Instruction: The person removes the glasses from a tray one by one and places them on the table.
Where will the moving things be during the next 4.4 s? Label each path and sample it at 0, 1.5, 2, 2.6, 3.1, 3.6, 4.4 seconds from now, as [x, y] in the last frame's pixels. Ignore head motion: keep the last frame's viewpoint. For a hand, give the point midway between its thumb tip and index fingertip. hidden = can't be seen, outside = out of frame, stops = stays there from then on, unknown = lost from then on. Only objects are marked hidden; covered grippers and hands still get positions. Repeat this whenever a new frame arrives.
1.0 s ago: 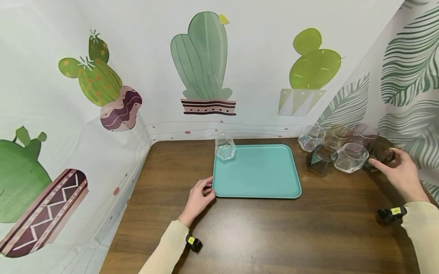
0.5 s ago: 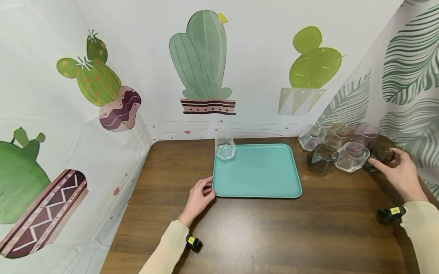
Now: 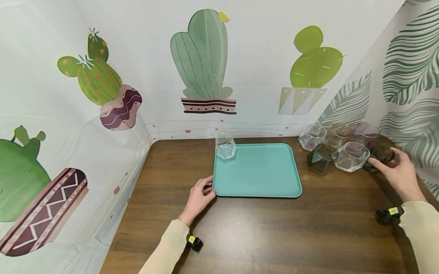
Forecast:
right hand: [387, 154] [392, 161] [374, 162] [344, 161] [316, 161] [292, 158] [266, 149]

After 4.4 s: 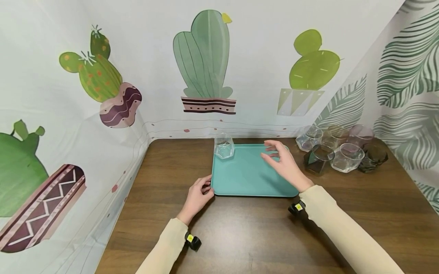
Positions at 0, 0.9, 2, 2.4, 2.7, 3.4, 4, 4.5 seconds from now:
clear faceted glass: [224, 146] [224, 146] [225, 146] [225, 146] [226, 147] [238, 157] [254, 165] [274, 170]
right hand: [265, 149] [245, 143] [226, 142] [226, 143] [227, 144] [239, 153] [256, 161] [275, 167]

